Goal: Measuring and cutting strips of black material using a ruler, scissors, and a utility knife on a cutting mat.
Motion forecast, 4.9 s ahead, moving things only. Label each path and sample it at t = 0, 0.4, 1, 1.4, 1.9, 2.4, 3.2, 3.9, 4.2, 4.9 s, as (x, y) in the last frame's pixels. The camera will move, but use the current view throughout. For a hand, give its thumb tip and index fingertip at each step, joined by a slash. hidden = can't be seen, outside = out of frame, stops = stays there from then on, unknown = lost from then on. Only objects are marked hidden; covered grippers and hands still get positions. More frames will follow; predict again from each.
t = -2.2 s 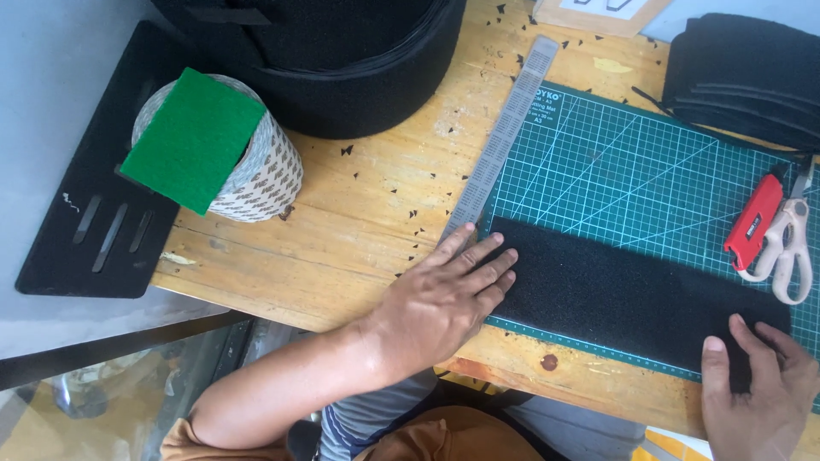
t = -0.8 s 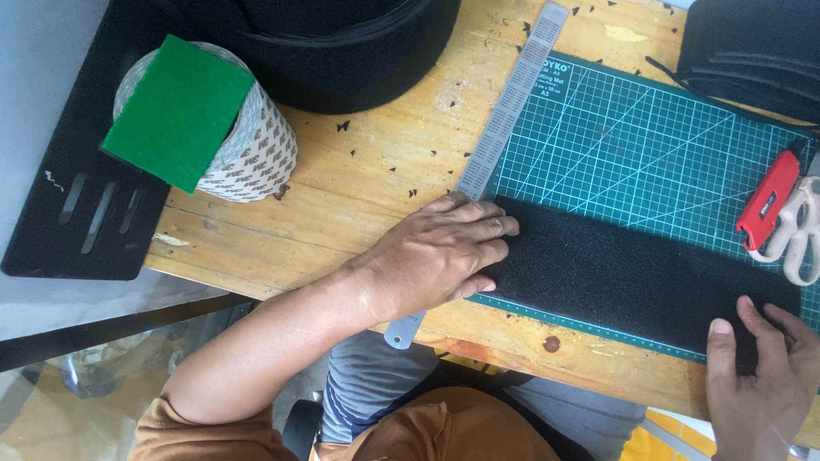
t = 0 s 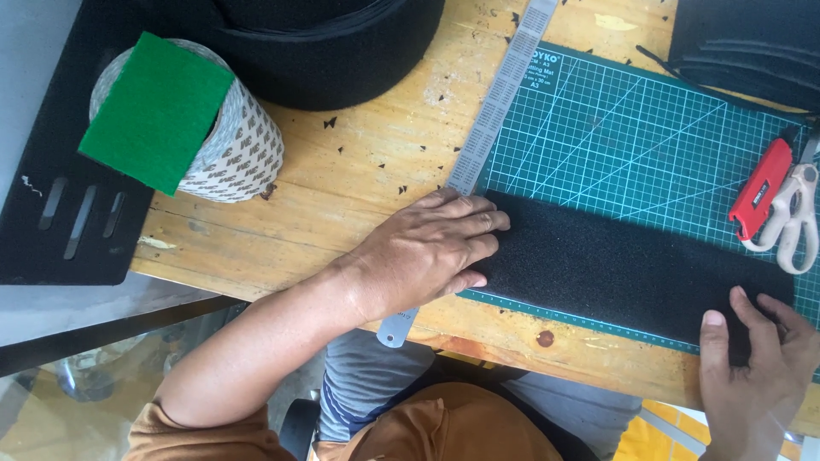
left hand: (488, 280)/(494, 248) (485, 280)/(501, 244) (497, 282)/(508, 243) (496, 285)/(510, 243) (488, 286)/(498, 245) (494, 288)/(506, 246) (492, 288)/(505, 245) (504, 288)/(520, 245) (502, 287)/(520, 242) (537, 275)/(520, 244)
right hand: (711, 316)/(738, 294) (713, 316)/(738, 297) (720, 317)/(743, 295) (720, 319)/(742, 294) (724, 318)/(744, 294) (726, 318)/(762, 274) (709, 345)/(675, 279) (724, 342)/(681, 279) (721, 338)/(679, 279) (705, 343)/(669, 276)

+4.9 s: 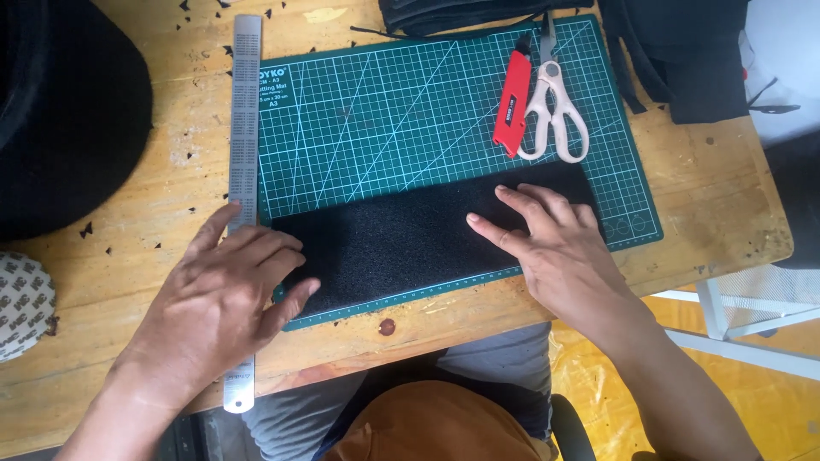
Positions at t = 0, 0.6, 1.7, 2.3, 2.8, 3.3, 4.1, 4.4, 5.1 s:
steel ruler: (242, 207) (242, 207) (242, 207) (242, 207) (242, 231) (255, 224) (179, 215) (171, 186) (521, 189)
left hand: (316, 287)/(299, 264) (477, 240)/(487, 201) (470, 254)/(486, 208) (464, 263)/(459, 223) (464, 242)/(480, 210) (466, 253)/(476, 212) (465, 254)/(482, 212) (468, 245)/(483, 201) (458, 257)/(470, 221)
right hand: (536, 258)/(470, 219) (534, 262)/(478, 225) (522, 259)/(476, 225) (431, 212)/(440, 200) (211, 185)/(237, 138) (213, 170)/(220, 150) (108, 127)/(103, 152) (87, 27)/outside (521, 69)/outside

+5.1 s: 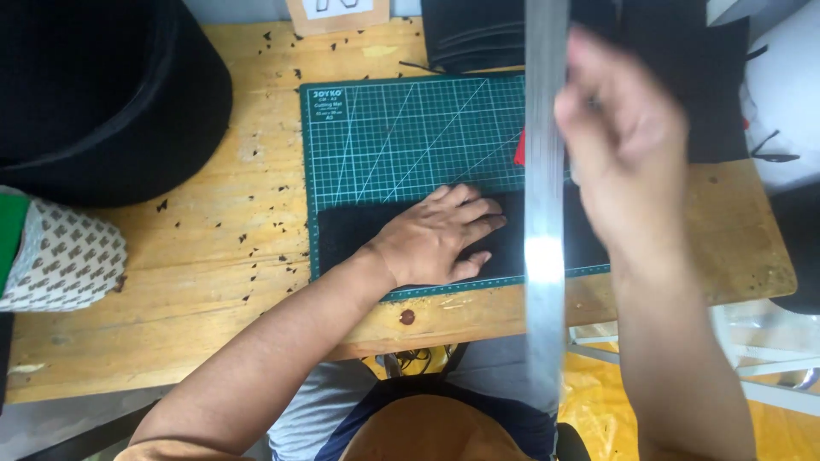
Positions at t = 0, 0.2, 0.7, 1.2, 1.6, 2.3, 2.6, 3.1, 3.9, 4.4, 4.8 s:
steel ruler: (546, 186) (535, 246) (521, 262) (516, 267) (515, 265) (515, 268) (513, 268) stops
left hand: (483, 258)/(495, 230) (486, 261)/(492, 233) (487, 257)/(496, 228) (486, 257)/(502, 221) (485, 256)/(501, 221) (487, 260)/(503, 214) (487, 259)/(503, 217) (487, 260)/(504, 214) (491, 259)/(507, 215) (516, 262)/(505, 215) (529, 267)/(510, 214)
right hand: (551, 92)/(567, 33) (533, 212)/(535, 169) (525, 236)/(523, 209) (519, 234)/(516, 214) (505, 250)/(518, 223) (513, 329)/(522, 282) (511, 321)/(517, 285) (510, 318)/(521, 283) (511, 316)/(524, 280) stops

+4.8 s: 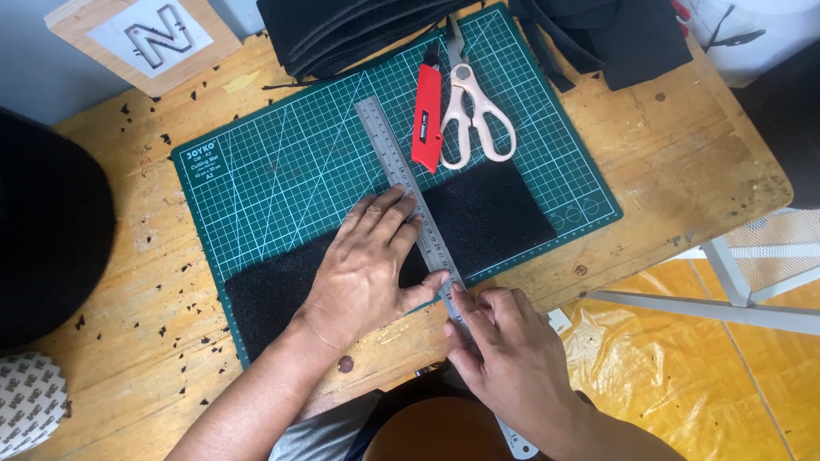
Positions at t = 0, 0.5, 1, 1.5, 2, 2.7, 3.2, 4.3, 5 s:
red utility knife: (427, 115) (427, 115) (427, 115) (427, 115) (423, 114) (476, 80) (525, 76) (457, 244) (448, 241)
scissors with pale pink handles: (468, 96) (468, 96) (468, 96) (468, 96) (463, 94) (506, 71) (538, 59) (537, 67) (537, 67)
right hand: (450, 326)/(452, 290) (453, 356)/(458, 309) (453, 354)/(460, 309) (471, 317)/(468, 284) (397, 164)/(420, 108) (494, 130)/(493, 85) (534, 108)/(548, 78) (458, 288)/(469, 232) (446, 280)/(448, 224)

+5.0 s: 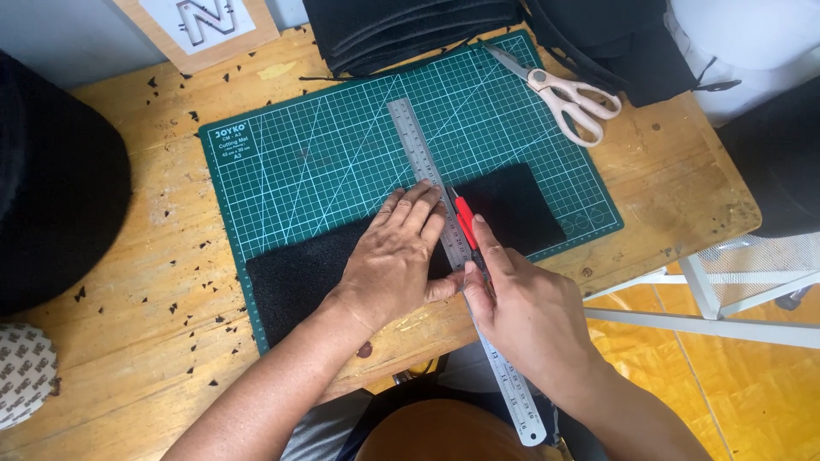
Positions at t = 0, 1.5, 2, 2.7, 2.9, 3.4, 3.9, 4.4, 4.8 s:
red utility knife: (474, 237) (473, 247) (478, 261) (486, 280) (489, 289) (499, 312) (503, 323) (519, 335) (593, 195)
right hand: (472, 272)/(477, 220) (469, 285)/(475, 234) (475, 304)/(481, 251) (485, 328)/(489, 271) (489, 336)/(491, 280) (498, 364)/(501, 307) (500, 376)/(507, 322) (518, 385)/(525, 330) (587, 231)/(599, 186)

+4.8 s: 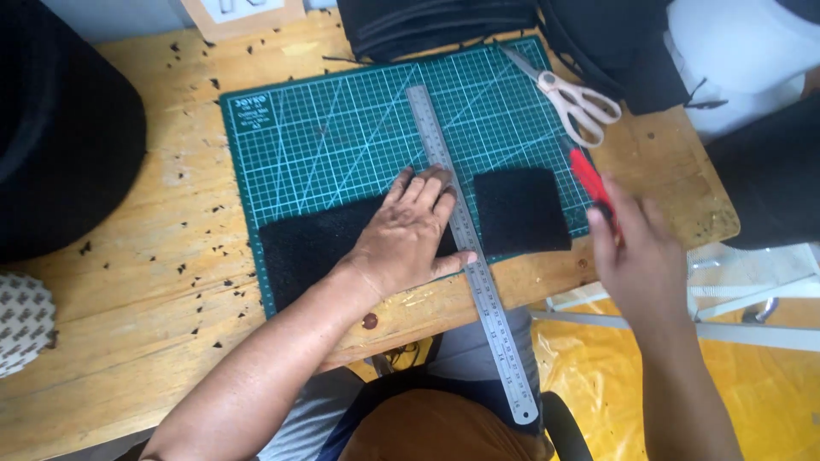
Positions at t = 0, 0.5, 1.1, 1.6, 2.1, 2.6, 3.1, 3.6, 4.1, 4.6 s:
long black felt strip: (356, 254) (356, 254) (356, 254) (356, 254) (356, 254) (353, 246) (316, 184) (293, 150) (298, 141) (303, 139)
small black felt square: (521, 211) (521, 211) (542, 190) (635, 34) (612, 44) stops
red utility knife: (597, 190) (574, 147) stops
left hand: (478, 260)/(454, 191) (452, 265)/(439, 199) (366, 213)/(362, 172) (365, 214)/(361, 175) (357, 253)/(336, 186) (337, 219)/(321, 209) (236, 121)/(227, 110) (178, 79)/(174, 61) (186, 82)/(186, 69) (189, 86)/(185, 72)
right hand: (590, 221)/(604, 181) (565, 168)/(569, 129) (547, 165)/(539, 151) outside (388, 128)/(377, 113) (379, 217)/(391, 194) (389, 175)/(386, 145) (394, 151)/(392, 136) (396, 142)/(396, 128) (400, 144)/(402, 129)

